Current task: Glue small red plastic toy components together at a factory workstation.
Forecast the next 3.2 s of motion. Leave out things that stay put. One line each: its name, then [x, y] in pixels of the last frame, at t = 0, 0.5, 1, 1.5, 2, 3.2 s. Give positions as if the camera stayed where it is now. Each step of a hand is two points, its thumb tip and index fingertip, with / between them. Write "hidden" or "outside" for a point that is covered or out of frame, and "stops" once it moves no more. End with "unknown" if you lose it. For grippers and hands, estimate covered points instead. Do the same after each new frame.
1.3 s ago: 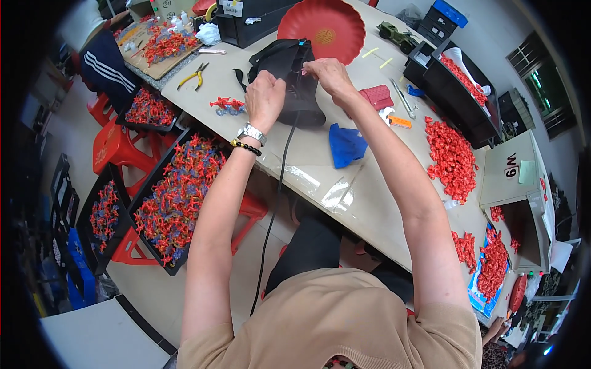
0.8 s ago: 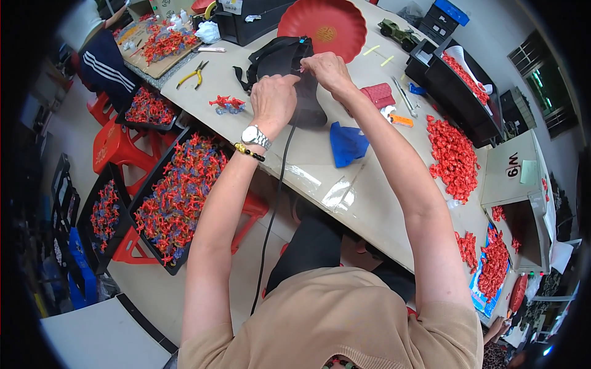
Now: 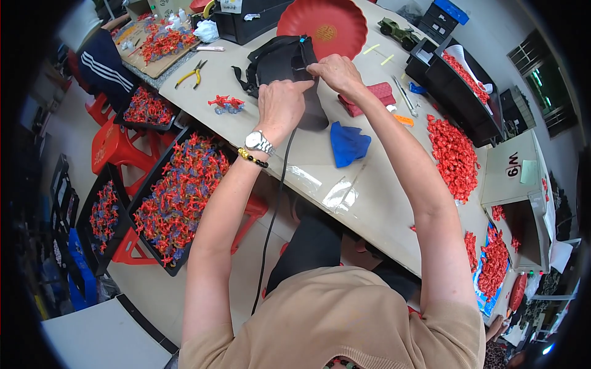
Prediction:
left hand: [295, 92]/[309, 85] [286, 86]/[280, 87] [281, 91]/[272, 95] [252, 109]/[247, 101] [249, 116]/[247, 111] [252, 112]/[250, 109]
right hand: [314, 70]/[319, 76] [314, 84]/[311, 83] [327, 83]/[328, 86] [297, 80]/[304, 86] [312, 74]/[311, 75] [311, 72]/[314, 78]

